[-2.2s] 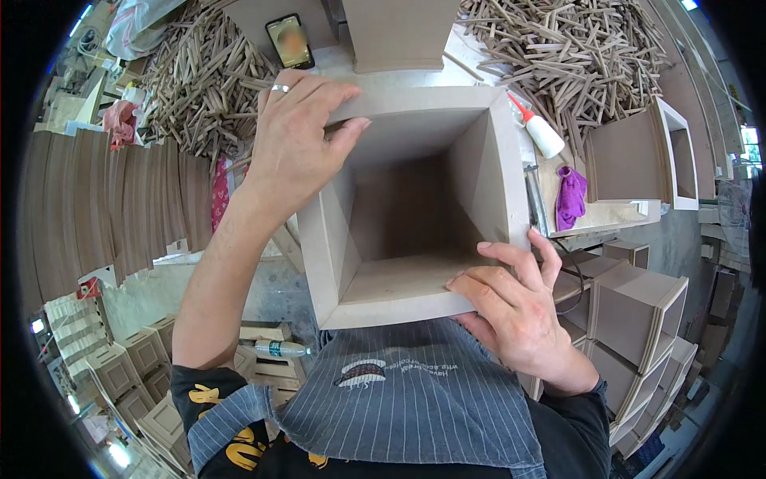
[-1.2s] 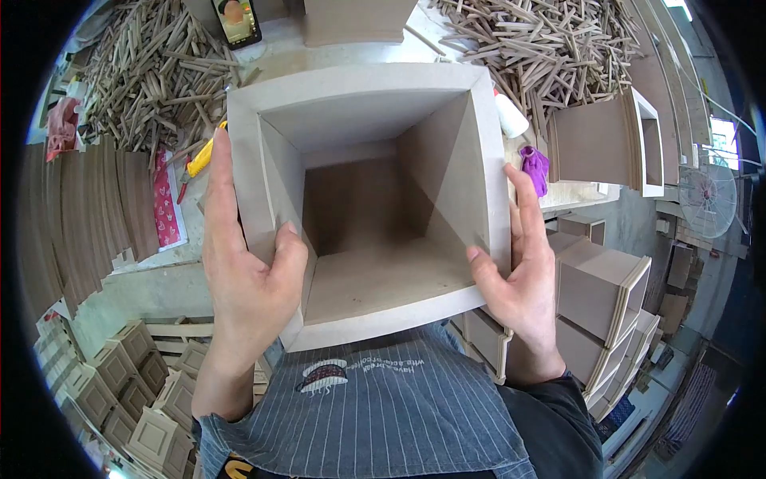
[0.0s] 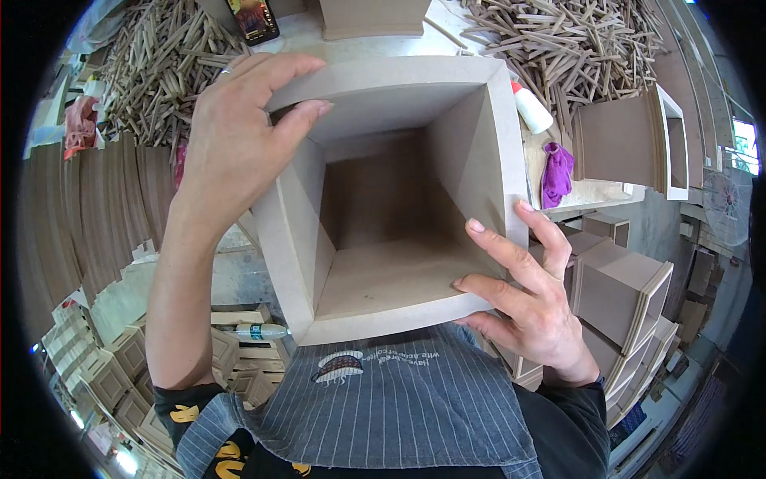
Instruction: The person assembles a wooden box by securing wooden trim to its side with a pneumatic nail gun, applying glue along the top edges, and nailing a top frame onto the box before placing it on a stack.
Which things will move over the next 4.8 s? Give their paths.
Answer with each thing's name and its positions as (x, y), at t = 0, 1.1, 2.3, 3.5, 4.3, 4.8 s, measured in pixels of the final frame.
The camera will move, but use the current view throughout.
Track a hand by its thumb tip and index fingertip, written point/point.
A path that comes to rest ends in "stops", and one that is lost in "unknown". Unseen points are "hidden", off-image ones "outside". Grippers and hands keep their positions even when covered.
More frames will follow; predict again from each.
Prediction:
left hand: (314, 104)/(308, 66) (293, 215)/(230, 141) (284, 216)/(234, 143) (286, 214)/(233, 141) (281, 151)/(245, 82) (331, 98)/(332, 57)
right hand: (472, 328)/(473, 291) (501, 246)/(540, 175) (498, 240)/(534, 168) (505, 248)/(526, 171) (466, 293)/(496, 228) (462, 319)/(472, 286)

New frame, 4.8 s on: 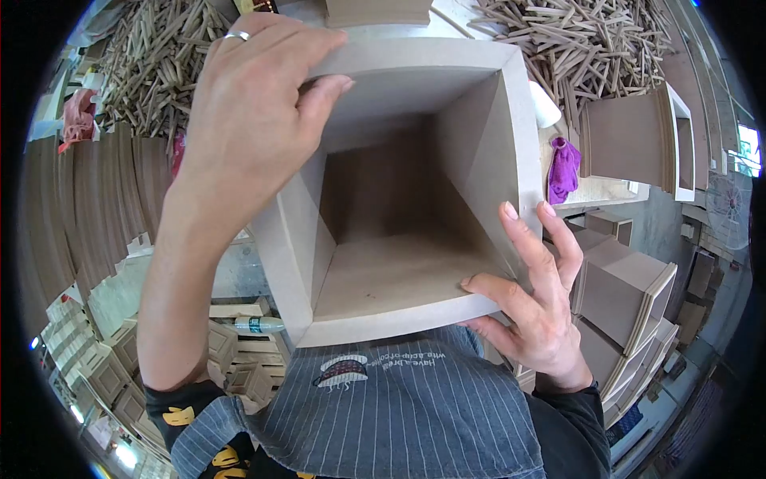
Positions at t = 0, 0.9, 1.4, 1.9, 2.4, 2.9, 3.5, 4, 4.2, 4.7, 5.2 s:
green pneumatic nail gun: (554, 158) (554, 158) (554, 158) (554, 158) (587, 180) hidden hidden hidden hidden hidden hidden
left hand: (333, 81)/(335, 37) (336, 84)/(337, 42) (338, 88)/(337, 42) (252, 214)/(214, 151) (288, 234)/(257, 161) (278, 238)/(254, 164) (280, 236)/(254, 159) (281, 233)/(256, 160) (281, 235)/(256, 159) (286, 232)/(257, 160) (286, 226)/(255, 158)
right hand: (469, 320)/(481, 286) (491, 304)/(496, 275) (498, 293)/(501, 272) (486, 178)/(512, 153) (558, 166)/(571, 151) (642, 106)/(639, 67) (607, 84)/(613, 52) (603, 81)/(616, 61) (603, 79)/(612, 54) (599, 47)/(596, 5) (246, 68)/outside

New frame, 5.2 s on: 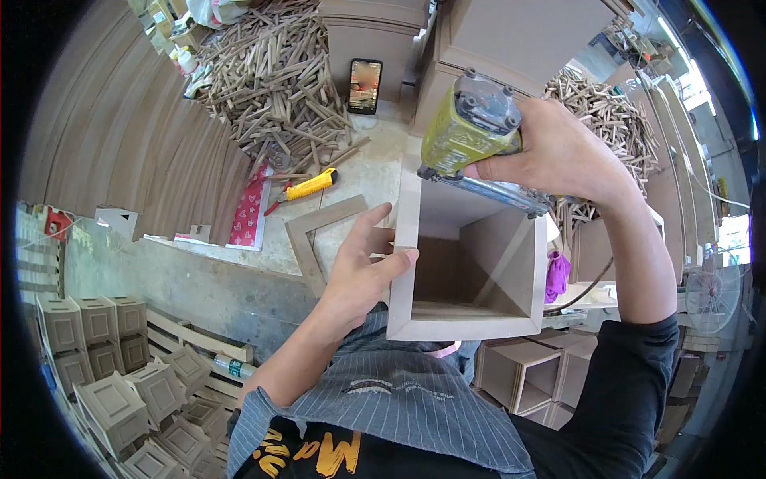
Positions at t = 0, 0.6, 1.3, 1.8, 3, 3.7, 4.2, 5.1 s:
open wooden box with top frame: (467, 257) (466, 256) (453, 252) (450, 249) (471, 257) (473, 255) (479, 275) (467, 289)
green pneumatic nail gun: (472, 132) (469, 130) (458, 361) (444, 350) (588, 322) (593, 260) (557, 241) (463, 224)
left hand: (413, 252)/(387, 208) (414, 255)/(392, 208) (395, 333)/(381, 269) (396, 334)/(384, 270) (492, 345)/(491, 319) (491, 345)/(491, 321) (401, 258)/(378, 222) (412, 261)/(406, 240)
right hand: (475, 168)/(484, 130) (472, 164)/(485, 134) (503, 373)/(512, 336) (489, 358)/(502, 329) (586, 347)/(595, 323) (589, 280)/(597, 266) (541, 264)/(545, 232) (475, 248)/(484, 211)

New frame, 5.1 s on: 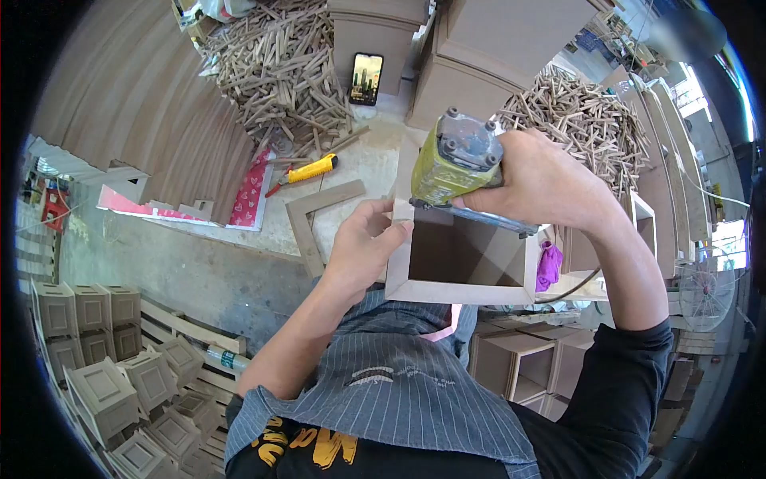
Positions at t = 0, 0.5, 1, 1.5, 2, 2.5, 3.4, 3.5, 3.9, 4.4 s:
open wooden box with top frame: (462, 237) (470, 223) (427, 286) (161, 435) (204, 432) (220, 422) (218, 405) stops
green pneumatic nail gun: (457, 168) (582, 228) (532, 238) (492, 245) (502, 258) stops
left hand: (409, 225)/(404, 208) (416, 250)/(388, 227) (367, 292)/(355, 275) (183, 478)/(169, 461) (220, 455)/(224, 458) (236, 435)/(239, 434) (221, 413)/(232, 413) (220, 416)/(232, 415) (229, 367)/(224, 358) unknown
right hand: (469, 201)/(476, 173) (580, 240)/(580, 226) (508, 249)/(513, 242) (496, 258)/(509, 231) (426, 216)/(421, 190) (337, 182)/(320, 157) (410, 247)/(402, 216) (417, 250)/(409, 221) (388, 267)/(393, 264) (426, 290)/(424, 270)

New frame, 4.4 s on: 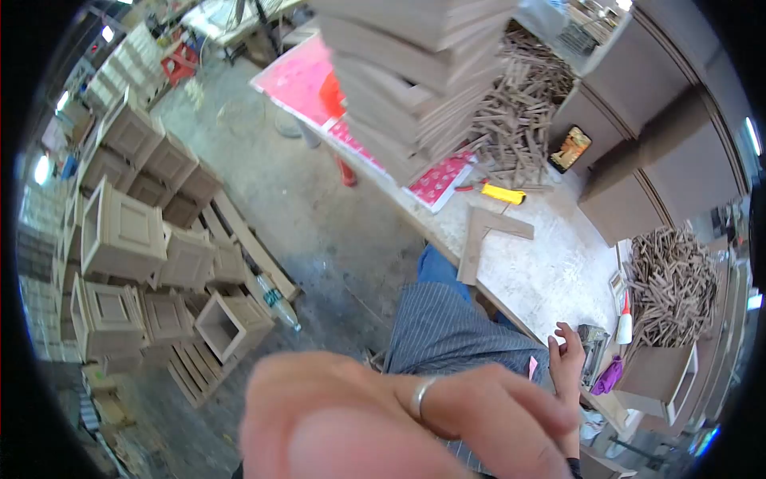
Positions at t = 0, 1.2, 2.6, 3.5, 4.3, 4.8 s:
clear water bottle with green label: (276, 301) (276, 301) (276, 301) (276, 301) (252, 299) (217, 311)
white drinking flask with black strap: hidden hidden (359, 20) hidden hidden (531, 252)
right hand: (552, 342)/(560, 324) (535, 315)/(540, 296) (317, 39)/(329, 36) (389, 260)/(395, 271) (385, 242)/(402, 237) (652, 357)/(685, 211)

